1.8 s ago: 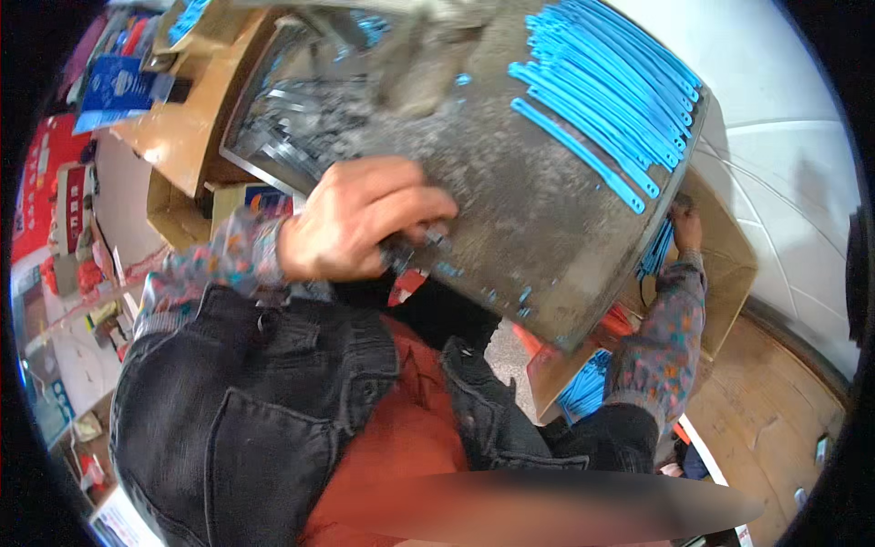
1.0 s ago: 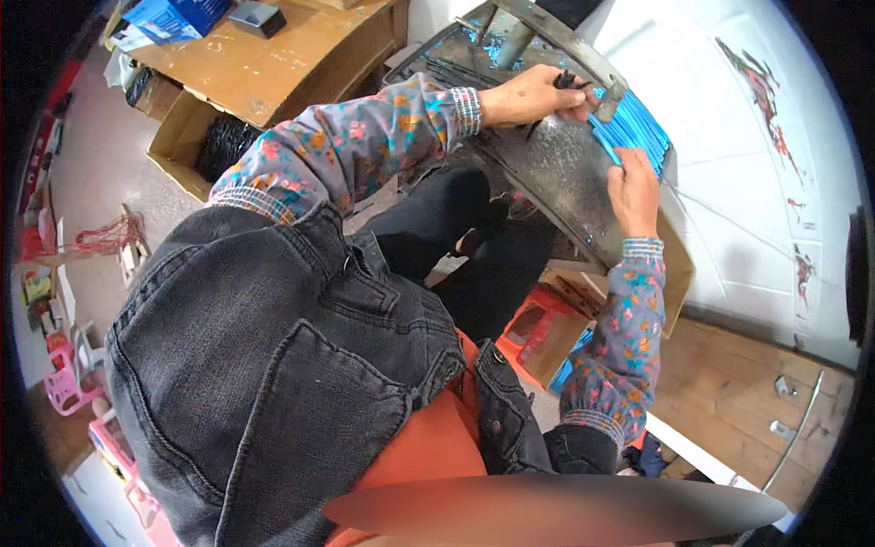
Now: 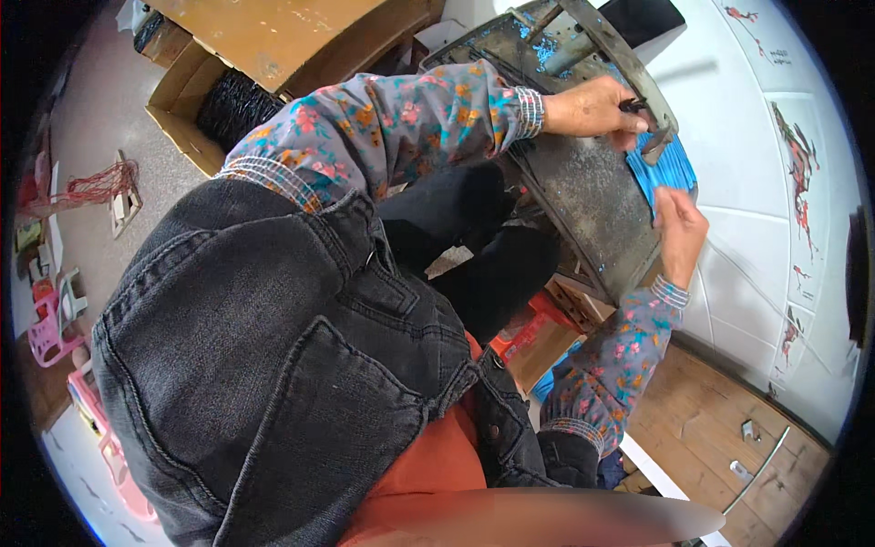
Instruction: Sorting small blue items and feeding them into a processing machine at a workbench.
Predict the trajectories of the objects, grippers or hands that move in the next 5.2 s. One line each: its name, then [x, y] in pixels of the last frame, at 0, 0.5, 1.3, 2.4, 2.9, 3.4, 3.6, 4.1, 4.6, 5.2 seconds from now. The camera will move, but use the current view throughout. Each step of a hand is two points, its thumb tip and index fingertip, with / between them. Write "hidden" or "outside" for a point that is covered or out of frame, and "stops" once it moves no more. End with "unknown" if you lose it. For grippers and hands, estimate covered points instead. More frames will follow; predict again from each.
blue plastic strip: [655, 208] [587, 238] stops
blue plastic strip: hidden [644, 170] [650, 158] [595, 232] stops
blue plastic strip: hidden hidden hidden [645, 170] [657, 160] [660, 158] [658, 164] [631, 188] [649, 182] [644, 178]
right hand: [660, 188]/[659, 189] [652, 186]/[654, 174] [656, 156]/[659, 160] [646, 188]/[652, 179] [661, 162]/[661, 164] [663, 162]/[662, 164] [659, 172]/[659, 174] [634, 194]/[639, 184] [657, 163]/[647, 160] [656, 158]/[646, 150]

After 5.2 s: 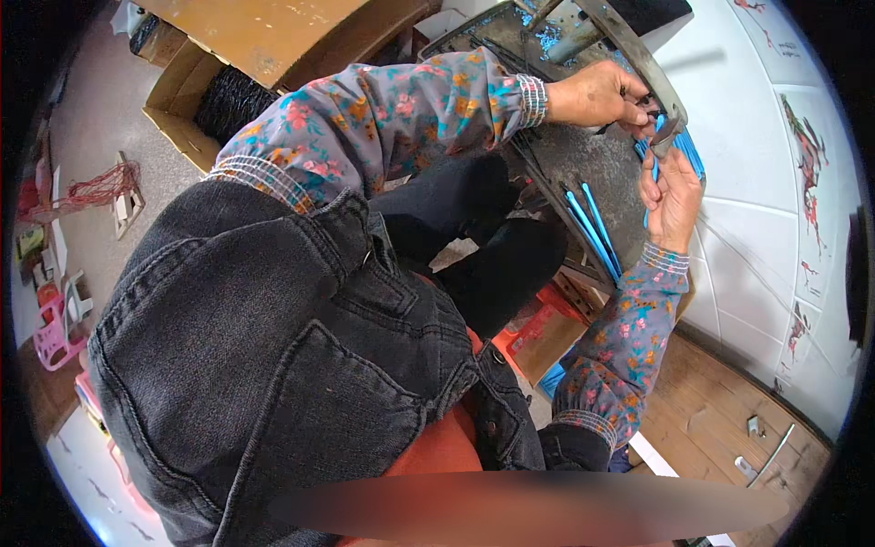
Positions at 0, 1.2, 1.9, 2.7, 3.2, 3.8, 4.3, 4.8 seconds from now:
bunch of thin black rods: [513, 59] [513, 59] [513, 59] [513, 59] [513, 59] [528, 97] [543, 113] [590, 60]
blue plastic strip: [654, 172] [646, 201] [632, 225] [632, 225] [632, 225] [602, 217] stops
blue plastic strip: hidden hidden [660, 167] [639, 219] [639, 219] [609, 212] stops
left hand: [649, 121]/[653, 120] [654, 117]/[649, 120] [652, 122]/[655, 126] [646, 128]/[652, 130] [653, 126]/[659, 127] [507, 99]/[546, 54] [517, 92]/[536, 75] [551, 56]/[574, 33]
right hand: [666, 151]/[655, 143] [652, 188]/[655, 181] [664, 150]/[658, 152] [660, 177]/[661, 172] [665, 148]/[660, 152] [619, 219]/[618, 217] [625, 216]/[625, 214] [626, 211]/[626, 212]

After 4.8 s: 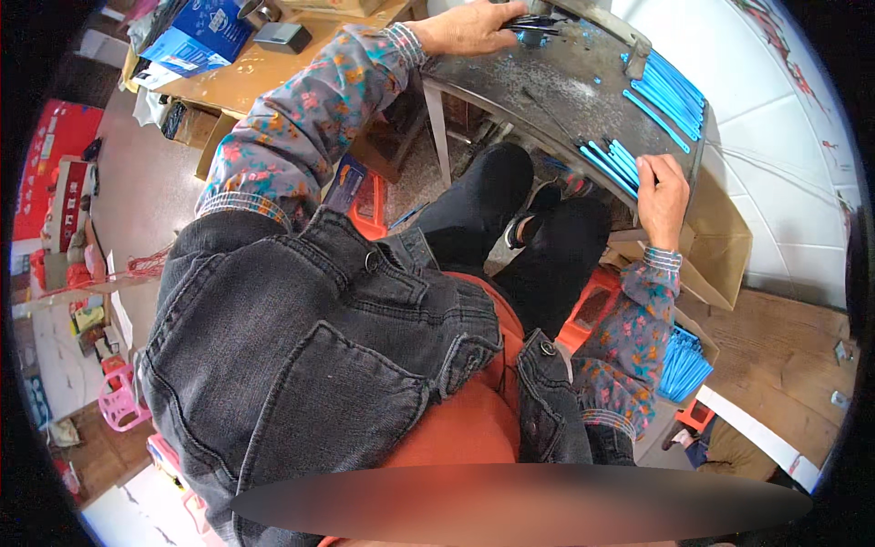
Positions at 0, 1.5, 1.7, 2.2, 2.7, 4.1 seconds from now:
bunch of thin black rods: [533, 23] [573, 42] [582, 38] [588, 35] [584, 38] [593, 39]
blue plastic strip: [658, 119] [640, 105] [645, 105] [644, 83] [638, 139] [638, 139]
left hand: [514, 40]/[526, 14] [600, 60]/[612, 59] [612, 60]/[621, 58] [621, 58]/[624, 56] [616, 57]/[622, 59] [624, 61]/[628, 59]
right hand: [643, 160]/[645, 161] [657, 113]/[657, 109] [653, 110]/[649, 100] [646, 80]/[641, 85] [652, 103]/[656, 93] [654, 78]/[647, 82]

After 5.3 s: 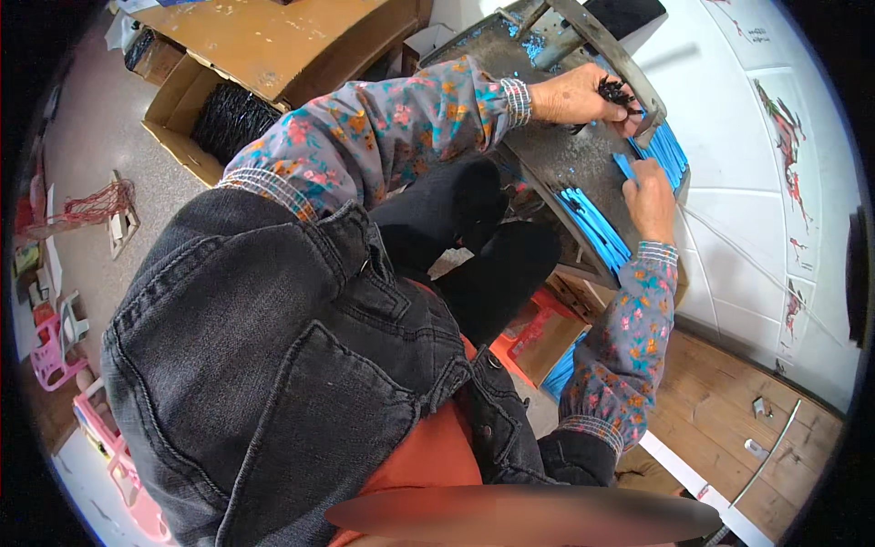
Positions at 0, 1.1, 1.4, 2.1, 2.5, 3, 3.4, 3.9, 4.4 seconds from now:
blue plastic strip: [628, 171] [608, 214] [608, 214] [608, 214] [608, 214] [608, 214] hidden hidden hidden
blue plastic strip: hidden [623, 171] [639, 163] [628, 194] [628, 194] [628, 194] hidden hidden hidden
blue plastic strip: hidden hidden hidden [636, 158] [637, 148] [649, 151] [614, 212] hidden hidden
blue plastic strip: hidden hidden hidden hidden [625, 170] [625, 170] [622, 163] [645, 155] [616, 210]
right hand: [638, 178]/[639, 163] [633, 179]/[637, 170] [643, 149]/[636, 148] [635, 167]/[639, 159] [641, 151]/[640, 144] [654, 146]/[650, 150] [626, 186]/[628, 178] [649, 141]/[643, 138] [655, 155]/[656, 155]

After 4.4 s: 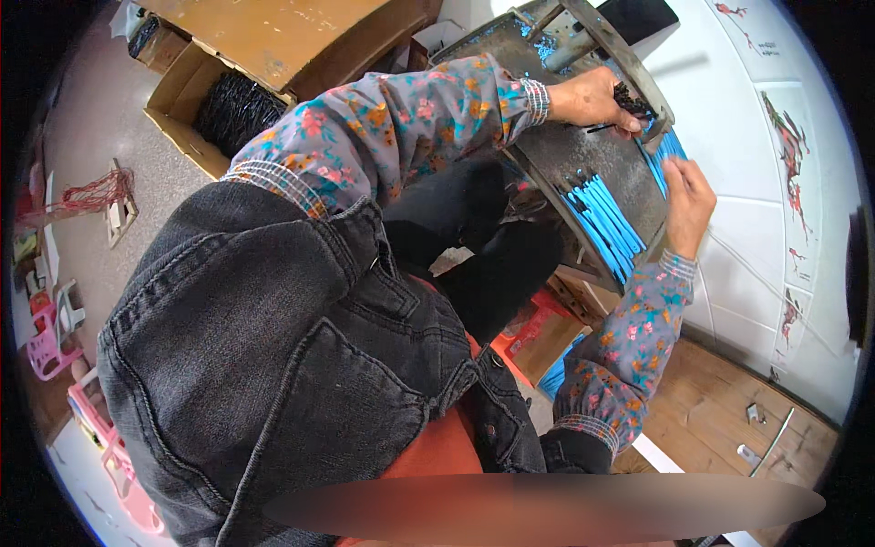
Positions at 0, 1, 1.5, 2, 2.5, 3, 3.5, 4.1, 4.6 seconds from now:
bunch of thin black rods: [628, 103] [630, 99] [636, 100] [646, 108] [626, 101] stops
blue plastic strip: [659, 174] [653, 153] [598, 131] hidden hidden hidden hidden hidden hidden
blue plastic strip: hidden hidden hidden hidden [635, 161] [652, 174] [643, 179] [636, 202] [636, 202]
right hand: [663, 164]/[664, 163] [655, 155]/[653, 155] [628, 133]/[630, 135] [715, 84]/[712, 79] [642, 169]/[645, 166] [653, 155]/[651, 153] [653, 178]/[652, 176] [655, 168]/[658, 161] [657, 149]/[651, 151]

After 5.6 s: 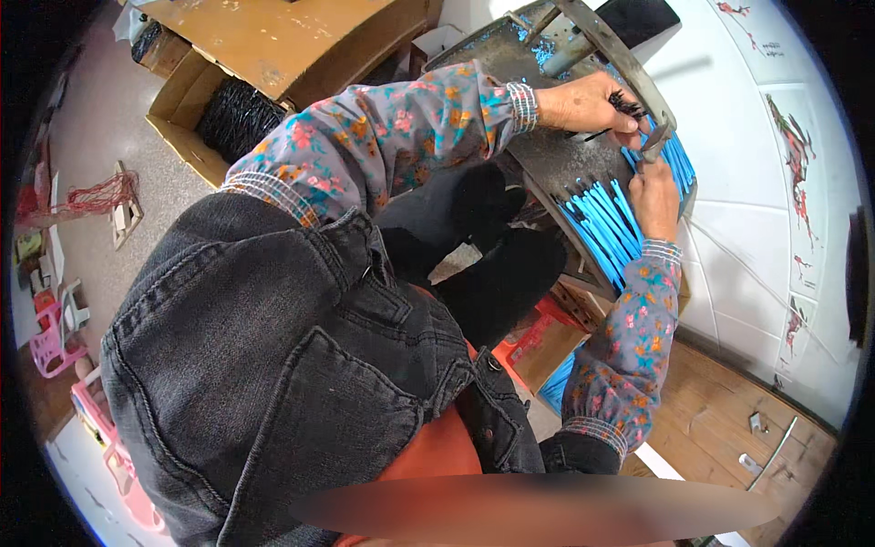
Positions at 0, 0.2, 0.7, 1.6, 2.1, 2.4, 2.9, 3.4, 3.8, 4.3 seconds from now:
blue plastic strip: [633, 163] [639, 167] [658, 155] [627, 191] hidden hidden hidden hidden hidden hidden
blue plastic strip: hidden hidden hidden [651, 171] [618, 186] [614, 212] [614, 212] hidden hidden hidden
blue plastic strip: hidden hidden hidden hidden hidden [648, 169] [654, 159] [625, 211] [625, 211] hidden
blue plastic strip: hidden hidden hidden hidden hidden hidden hidden [641, 161] [647, 161] [637, 201]
right hand: [641, 176]/[646, 168] [646, 178]/[649, 170] [658, 155]/[655, 159] [653, 156]/[648, 156] [628, 193]/[630, 191] [650, 175]/[657, 164] [655, 153]/[649, 154] [641, 174]/[646, 169] [651, 153]/[646, 149] [649, 183]/[650, 181]

